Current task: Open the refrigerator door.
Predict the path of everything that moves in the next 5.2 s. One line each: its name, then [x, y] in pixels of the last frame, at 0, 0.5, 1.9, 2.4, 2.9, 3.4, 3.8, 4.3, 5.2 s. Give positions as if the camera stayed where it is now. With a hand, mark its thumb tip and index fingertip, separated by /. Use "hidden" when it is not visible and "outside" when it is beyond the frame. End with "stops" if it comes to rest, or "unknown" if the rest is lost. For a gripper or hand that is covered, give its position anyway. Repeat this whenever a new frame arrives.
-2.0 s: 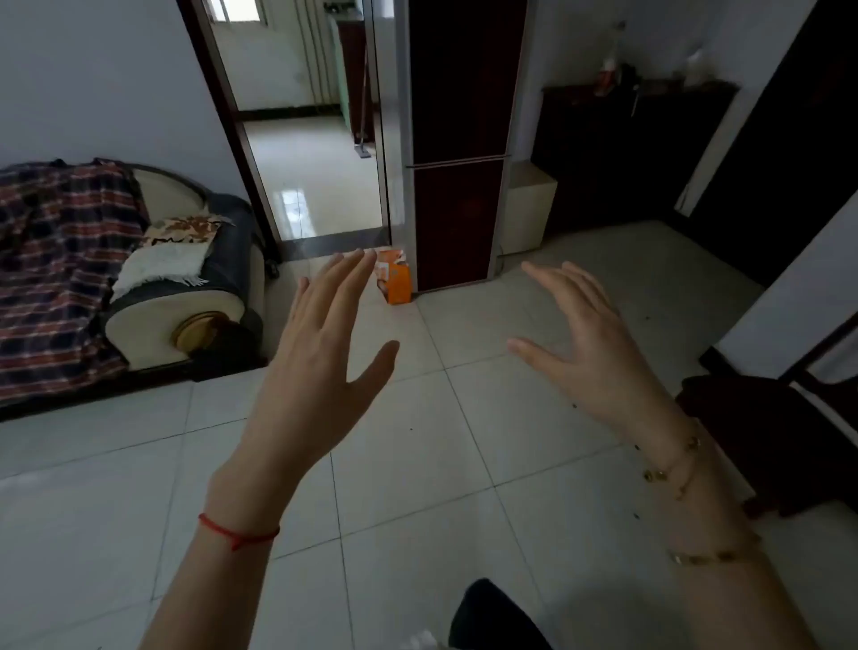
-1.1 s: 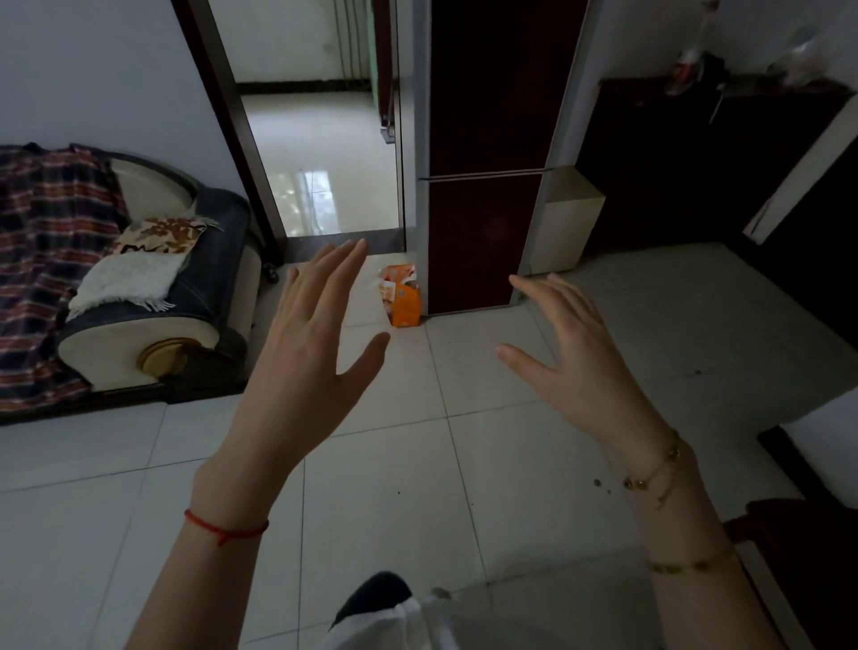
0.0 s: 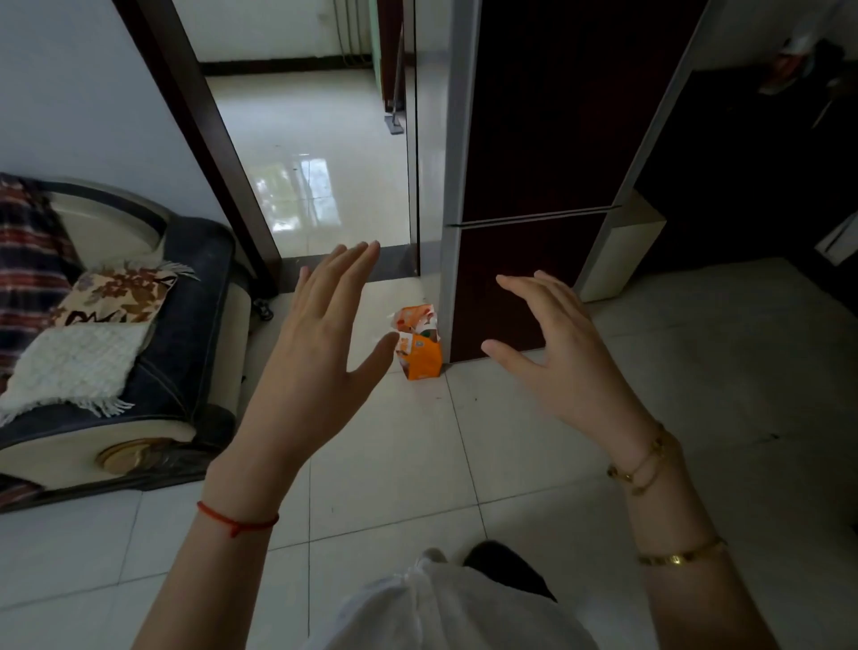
dark red upper refrigerator door: [570, 97] [570, 97] [570, 97] outside outside [612, 13] [657, 15] [705, 9] outside
left hand: [396, 336]/[371, 245] [393, 240]/[376, 177] [458, 58]/[445, 22] [454, 52]/[452, 36] [465, 58]/[479, 58] [492, 78]/[528, 56] [543, 77]/[571, 29] [612, 96]/[648, 36] [776, 125]/[831, 60]
right hand: [485, 343]/[501, 277] [463, 243]/[474, 199] [457, 41]/outside [453, 43]/outside [480, 44]/[514, 5] [544, 53]/[570, 1] [615, 75]/[627, 27] [660, 74]/[736, 23] outside

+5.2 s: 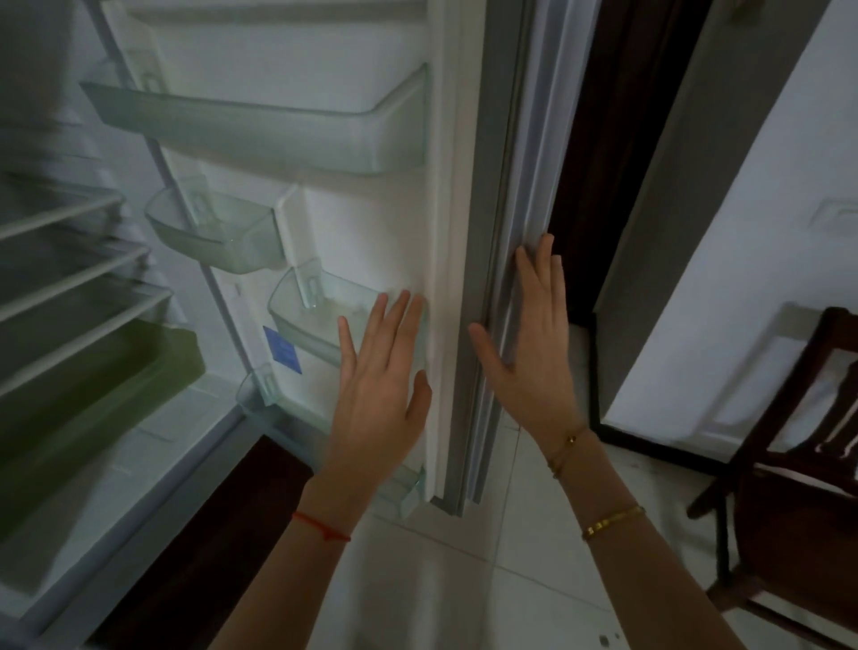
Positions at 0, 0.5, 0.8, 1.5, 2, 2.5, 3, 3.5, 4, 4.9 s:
dark red upper refrigerator door: [342, 221] [368, 197] [374, 185] [361, 163] [343, 160] [336, 160] [346, 157] [367, 169] stops
left hand: [417, 371]/[413, 298] [465, 330]/[460, 271] [483, 305]/[480, 250] [477, 239]/[462, 201] [468, 220]/[446, 185] [463, 210]/[441, 181] [467, 219]/[441, 183] [462, 232]/[429, 192] [420, 316]/[374, 277] [274, 498]/[168, 483]
right hand: [475, 319]/[527, 251] [516, 266]/[551, 209] [523, 239]/[551, 190] [503, 199]/[510, 159] [477, 179]/[478, 143] [470, 171]/[469, 137] [479, 176]/[478, 141] [486, 195]/[477, 169] [435, 262]/[415, 234] [320, 392]/[288, 357]

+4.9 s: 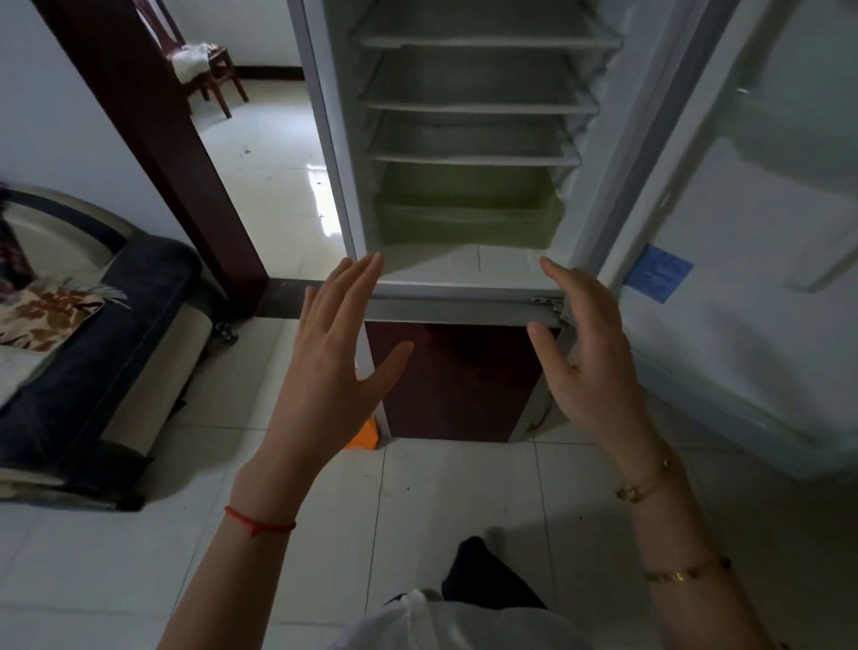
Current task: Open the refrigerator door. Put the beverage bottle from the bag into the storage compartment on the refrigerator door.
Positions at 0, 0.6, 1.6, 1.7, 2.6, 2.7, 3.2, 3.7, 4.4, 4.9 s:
orange bag with white handles: [363, 433] [363, 433] [363, 433] [363, 433] [363, 433] [363, 433] [357, 403] [339, 389] [271, 349] [246, 349]
left hand: [408, 341]/[376, 259] [313, 280]/[282, 223] [222, 283]/[216, 267] [226, 292]/[222, 282] [304, 377]/[305, 388] [310, 380]/[310, 394] [312, 374]/[313, 375] [307, 354]/[313, 359] [222, 279]/[232, 293] [183, 255]/[193, 262]
right hand: [533, 320]/[545, 265] [401, 252]/[401, 212] [276, 273]/[276, 264] [278, 281]/[278, 276] [339, 380]/[344, 375] [343, 384]/[347, 378] [355, 389]/[362, 391] [347, 365]/[355, 366] [293, 305]/[292, 316] [276, 298]/[275, 312]

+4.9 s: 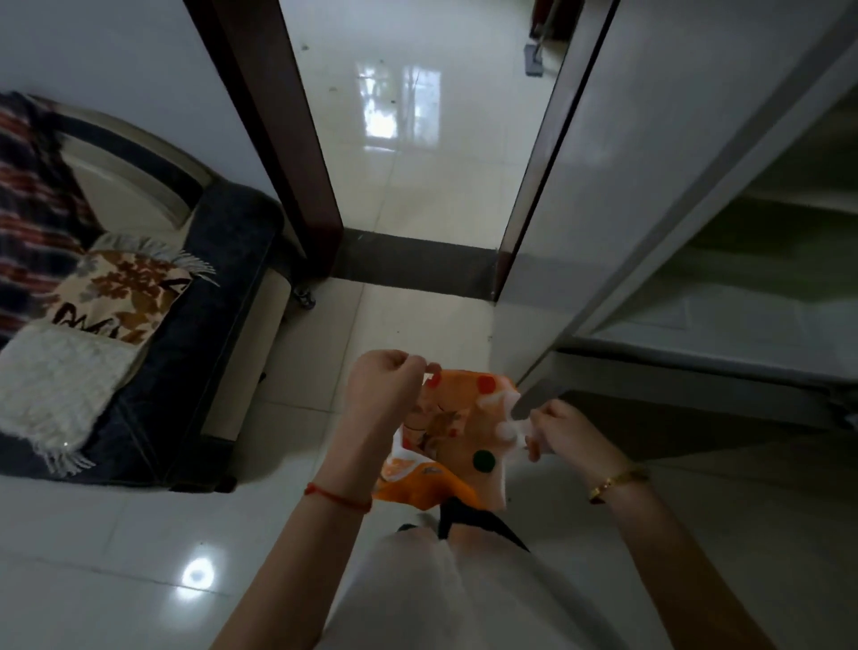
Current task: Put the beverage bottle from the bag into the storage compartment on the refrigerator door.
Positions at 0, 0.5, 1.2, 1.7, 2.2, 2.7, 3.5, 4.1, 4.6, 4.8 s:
orange bag with white handles: [446, 445] [481, 525] outside outside outside outside outside outside outside outside
red-capped water bottle: [476, 399] [476, 399] hidden hidden [737, 536] outside outside outside outside outside
left hand: [420, 359]/[438, 373] [522, 426]/[529, 425] outside outside outside outside outside outside outside outside
right hand: [530, 413]/[523, 429] [599, 547]/[590, 559] [710, 610]/[695, 609] outside/[853, 633] outside outside outside outside outside outside

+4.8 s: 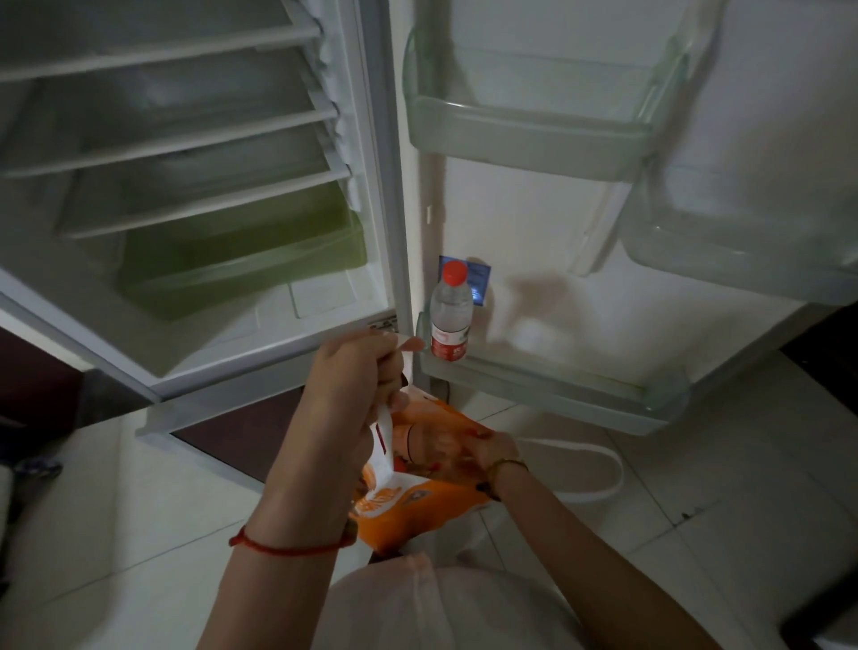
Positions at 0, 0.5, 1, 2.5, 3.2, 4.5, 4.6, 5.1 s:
orange bag with white handles: [420, 478] [445, 486] [452, 472] [475, 512] [438, 518] [468, 476] [467, 480] [458, 508]
red-capped water bottle: [438, 448] [465, 435] [544, 333] [497, 331] stops
red-capped water bottle: hidden [415, 471] hidden [417, 463] [520, 421] [542, 342] stops
left hand: [390, 339]/[424, 345] [381, 345]/[392, 331] [396, 343]/[413, 326] [426, 367]/[448, 351] [420, 367]/[438, 366] [443, 335]/[472, 341] [444, 338]/[477, 342] [437, 346]/[481, 361]
right hand: [457, 432]/[463, 444] [473, 418]/[481, 407] [558, 307]/[573, 283] [429, 473]/[439, 455] [553, 383]/[571, 386] [550, 360]/[568, 368] [512, 441]/[526, 452] [456, 513]/[472, 505]

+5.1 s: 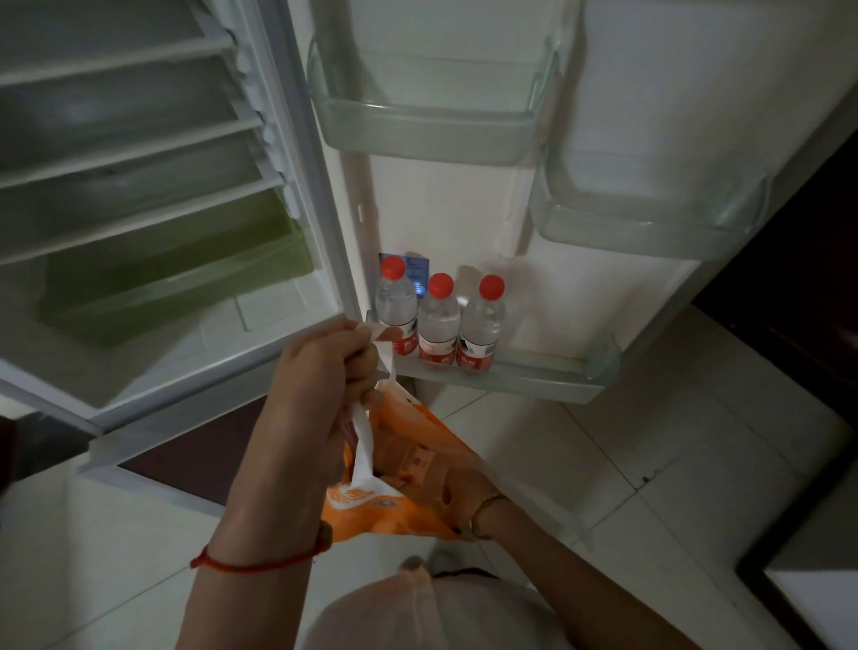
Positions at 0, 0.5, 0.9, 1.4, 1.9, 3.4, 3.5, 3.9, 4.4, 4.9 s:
orange bag with white handles: [399, 476] [382, 473] [386, 453] [407, 427] [440, 413] [546, 470] [545, 467] [571, 478] [557, 441] [544, 454]
green-capped water bottle: [436, 496] [428, 465] [431, 430] [513, 383] [545, 323] [545, 334] stops
white-capped clear bottle: hidden hidden hidden hidden hidden hidden [497, 468] [515, 437] [649, 365] [633, 340]
left hand: [368, 330]/[408, 337] [343, 318]/[358, 329] [367, 323]/[390, 318] [413, 294]/[435, 282] [419, 295]/[455, 296] [503, 331]/[537, 330] [499, 330]/[531, 328] [472, 320]/[503, 315] [523, 326]/[554, 324] [513, 335]/[540, 336]
right hand: [420, 499]/[435, 490] [442, 474]/[446, 475] [440, 429]/[460, 421] [541, 333]/[564, 326] [552, 297]/[573, 289] unknown

